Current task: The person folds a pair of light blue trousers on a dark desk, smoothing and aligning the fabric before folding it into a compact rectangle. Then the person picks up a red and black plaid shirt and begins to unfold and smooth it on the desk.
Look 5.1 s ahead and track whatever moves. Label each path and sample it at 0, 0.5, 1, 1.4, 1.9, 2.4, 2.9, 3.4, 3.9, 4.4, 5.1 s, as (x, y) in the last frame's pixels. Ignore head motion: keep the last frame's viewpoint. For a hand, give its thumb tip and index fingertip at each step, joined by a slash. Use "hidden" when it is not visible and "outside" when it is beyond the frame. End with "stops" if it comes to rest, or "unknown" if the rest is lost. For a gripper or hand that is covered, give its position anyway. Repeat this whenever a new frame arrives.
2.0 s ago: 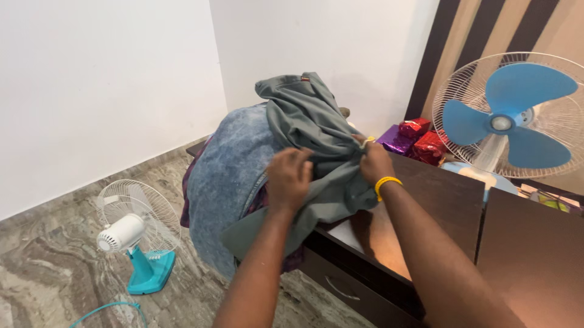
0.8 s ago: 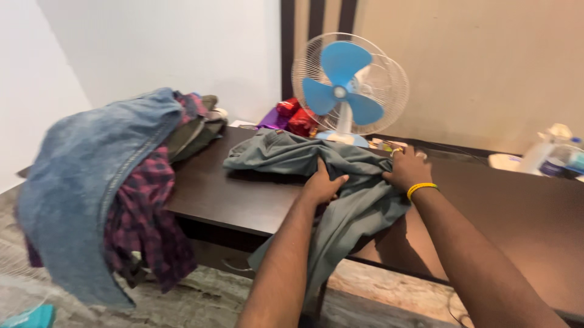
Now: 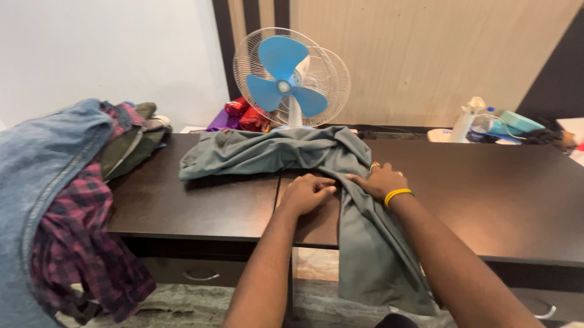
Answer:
grey-blue trousers: (328, 159) (332, 157) (334, 160) (330, 160) (344, 164) (346, 174) (340, 172) (343, 179) (349, 175) (347, 174) (343, 179)
left hand: (331, 192)/(330, 183) (360, 191)/(354, 157) (353, 187)/(346, 168) (343, 188)/(319, 160) (328, 170)/(307, 153) (297, 149)/(274, 169) (273, 182)/(261, 167) (266, 164)/(261, 171) (308, 187)/(291, 160) (269, 171)/(245, 160) (353, 150)/(302, 144)
right hand: (353, 182)/(374, 167) (366, 186)/(372, 164) (430, 146)/(424, 143) (472, 169)/(472, 162) (469, 162)/(461, 151) (383, 168)/(371, 127) (401, 179)/(394, 155) (393, 180)/(396, 177) (394, 179)/(395, 167) (402, 192)/(398, 168) (362, 203)/(348, 197)

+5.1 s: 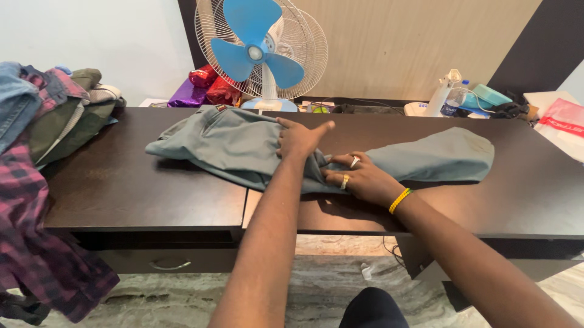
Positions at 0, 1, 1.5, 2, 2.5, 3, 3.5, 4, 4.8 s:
grey-blue trousers: (319, 159) (314, 172) (319, 172) (319, 171) (314, 160) (311, 163) (315, 145) (317, 148) (327, 159)
left hand: (330, 127)/(275, 121) (295, 109)/(246, 118) (233, 118)/(243, 111) (239, 136)/(232, 133) (187, 145)/(180, 128) (261, 199)/(251, 151) (286, 160)/(257, 143) (286, 173)/(252, 149) (289, 169)/(275, 152)
right hand: (340, 184)/(325, 179) (300, 158)/(295, 133) (303, 157)/(308, 151) (316, 140)/(314, 137) (329, 134)/(347, 144) (351, 162)/(357, 151) (370, 134)/(379, 115) (435, 144)/(427, 132) (508, 169)/(498, 162)

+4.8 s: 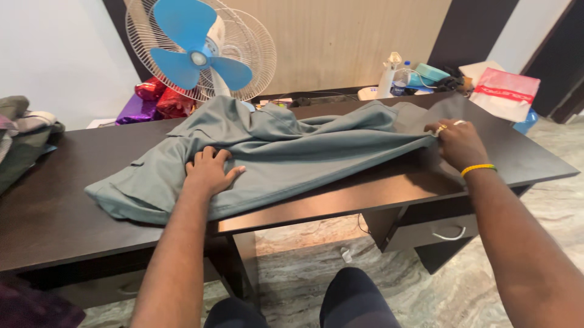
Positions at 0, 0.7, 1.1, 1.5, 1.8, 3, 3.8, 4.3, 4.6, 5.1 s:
grey-blue trousers: (278, 155) (280, 155) (287, 159) (294, 160) (295, 159) (267, 161) (284, 167) (263, 170) (252, 175) (264, 172)
left hand: (243, 171)/(227, 156) (253, 187)/(229, 147) (276, 180)/(265, 145) (266, 150)/(260, 141) (210, 132)/(203, 136) (163, 159)/(126, 139) (203, 144)/(178, 138) (123, 161)/(112, 152) (108, 151)/(111, 138) (204, 170)/(184, 144)
right hand: (439, 138)/(430, 133) (443, 140)/(444, 136) (455, 153)/(454, 148) (477, 154)/(490, 149) (418, 158)/(442, 146) (364, 130)/(373, 99) (380, 130)/(390, 131) (365, 128)/(363, 122) (353, 129)/(338, 108) (381, 109)/(383, 111)

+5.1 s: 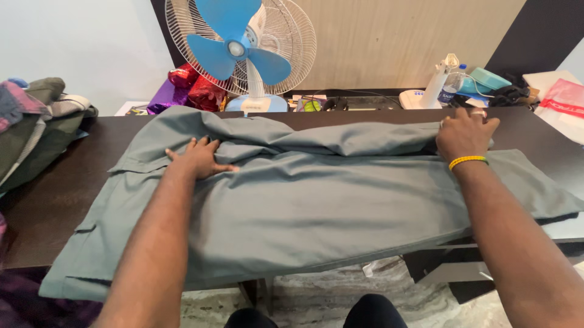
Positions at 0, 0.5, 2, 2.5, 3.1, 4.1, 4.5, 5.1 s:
left hand: (236, 171)/(218, 140) (255, 132)/(247, 120) (264, 121)/(253, 112) (280, 122)/(280, 118) (279, 124)/(275, 127) (235, 136)/(192, 118) (237, 125)/(222, 124) (226, 133)/(197, 118)
right hand: (449, 128)/(449, 129) (367, 133)/(368, 125) (432, 117)/(444, 109) (422, 106)/(428, 103) (391, 132)/(400, 130) (392, 128)/(414, 126) (396, 122)/(409, 129) (391, 114)/(395, 114)

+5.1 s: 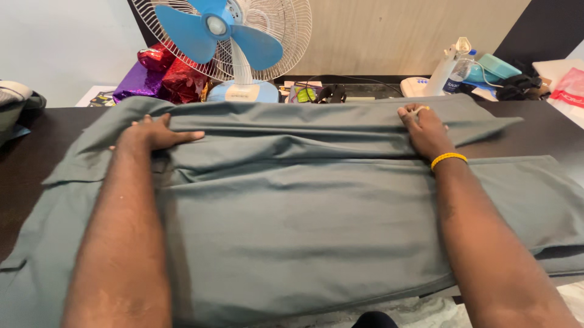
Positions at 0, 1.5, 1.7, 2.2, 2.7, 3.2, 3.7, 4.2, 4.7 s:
grey-blue trousers: (297, 187) (297, 185) (297, 184) (297, 186) (295, 193) (294, 191) (292, 184) (293, 183) (285, 178)
left hand: (200, 133)/(163, 114) (293, 154)/(288, 148) (291, 150)/(278, 129) (176, 128)/(156, 114) (169, 132)/(138, 127) (171, 133)/(148, 118) (177, 135)/(154, 113) (249, 115)/(248, 97) (403, 137)/(382, 120)
right hand: (400, 111)/(403, 110) (378, 157)/(373, 158) (382, 147)/(396, 158) (414, 118)/(429, 114) (449, 121)/(462, 119) (452, 111)/(452, 119) (448, 108)/(455, 112) (479, 140)/(493, 143) (494, 139)/(510, 143)

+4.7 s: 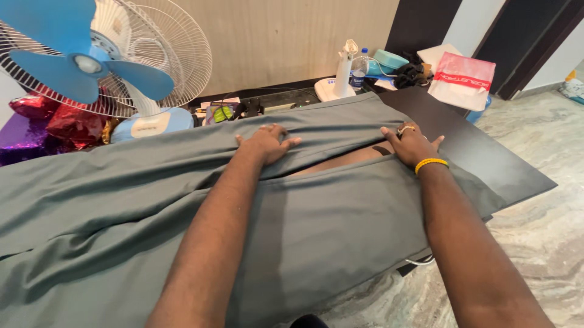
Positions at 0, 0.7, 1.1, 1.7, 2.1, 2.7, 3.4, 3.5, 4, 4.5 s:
grey-blue trousers: (201, 210) (202, 212) (208, 211) (209, 209) (211, 212) (213, 224) (202, 226) (201, 225) (206, 224) (215, 226)
left hand: (301, 145)/(285, 132) (278, 145)/(267, 144) (282, 158)/(257, 143) (251, 163)/(247, 156) (128, 183)/(111, 174) (71, 233)/(57, 227) (63, 238)/(39, 218) (64, 239)/(30, 218) (34, 242)/outside outside
right hand: (383, 130)/(401, 130) (369, 139)/(372, 131) (354, 143)/(378, 125) (370, 135)/(386, 124) (377, 137)/(396, 125) (253, 180)/(262, 167) (241, 185)/(258, 153) (249, 177)/(278, 149) (306, 143)/(324, 144) (330, 150)/(336, 136)

